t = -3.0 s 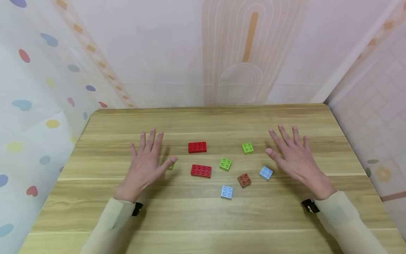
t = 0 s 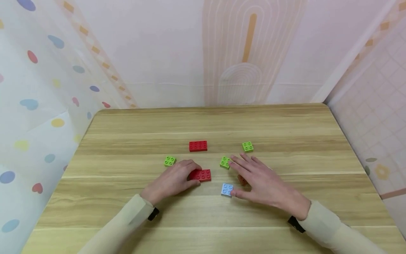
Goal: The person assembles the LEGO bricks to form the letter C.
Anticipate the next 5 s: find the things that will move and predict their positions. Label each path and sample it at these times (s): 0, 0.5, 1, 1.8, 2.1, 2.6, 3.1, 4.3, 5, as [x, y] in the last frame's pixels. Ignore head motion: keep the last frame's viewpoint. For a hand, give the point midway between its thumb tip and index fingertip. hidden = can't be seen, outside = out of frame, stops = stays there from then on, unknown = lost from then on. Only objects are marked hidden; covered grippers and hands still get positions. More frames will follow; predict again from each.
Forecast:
red 2x4 brick: [201, 176] [201, 178] [201, 179] [212, 185] [215, 187] stops
light blue 2x2 brick: [227, 190] [227, 190] [227, 189] [231, 180] [230, 180] [228, 183] stops
left hand: [191, 176] [191, 179] [191, 180] [202, 185] [205, 188] [208, 189] [208, 189] [207, 189] [183, 166]
right hand: [220, 176] [214, 188] [214, 189] [218, 177] [218, 179] [217, 182] [217, 185] stops

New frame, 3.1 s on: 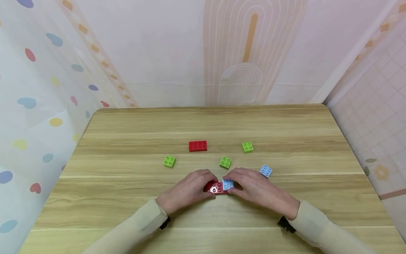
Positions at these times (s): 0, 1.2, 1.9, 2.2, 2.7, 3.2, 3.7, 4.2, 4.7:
lime green 2x2 brick: [169, 162] [169, 162] [169, 162] [169, 162] [169, 162] [170, 161] [169, 162] [173, 162] [181, 167]
left hand: [208, 189] [207, 189] [182, 166] [171, 157] [164, 158] [162, 160] [162, 162] [165, 161] [173, 167]

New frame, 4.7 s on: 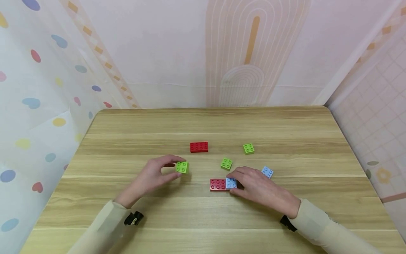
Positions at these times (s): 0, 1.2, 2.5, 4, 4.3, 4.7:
lime green 2x2 brick: [182, 167] [202, 181] [209, 183] [210, 180] stops
left hand: [174, 167] [194, 181] [201, 184] stops
right hand: [219, 183] [219, 183] [219, 183] [235, 177] stops

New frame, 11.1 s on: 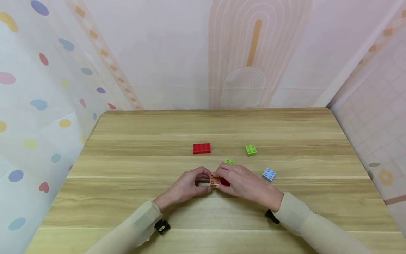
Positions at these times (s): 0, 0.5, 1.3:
right hand: [206, 181] [206, 181] [221, 163]

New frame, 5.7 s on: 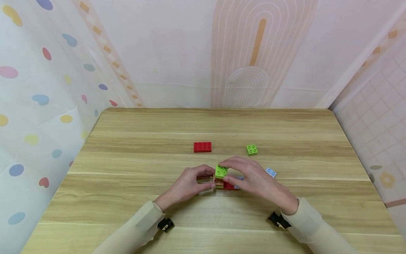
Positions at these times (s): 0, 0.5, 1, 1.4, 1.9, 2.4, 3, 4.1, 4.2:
right hand: [212, 172] [209, 174] [209, 176] [209, 176] [209, 178] [209, 178] [209, 179] [231, 157] [234, 155]

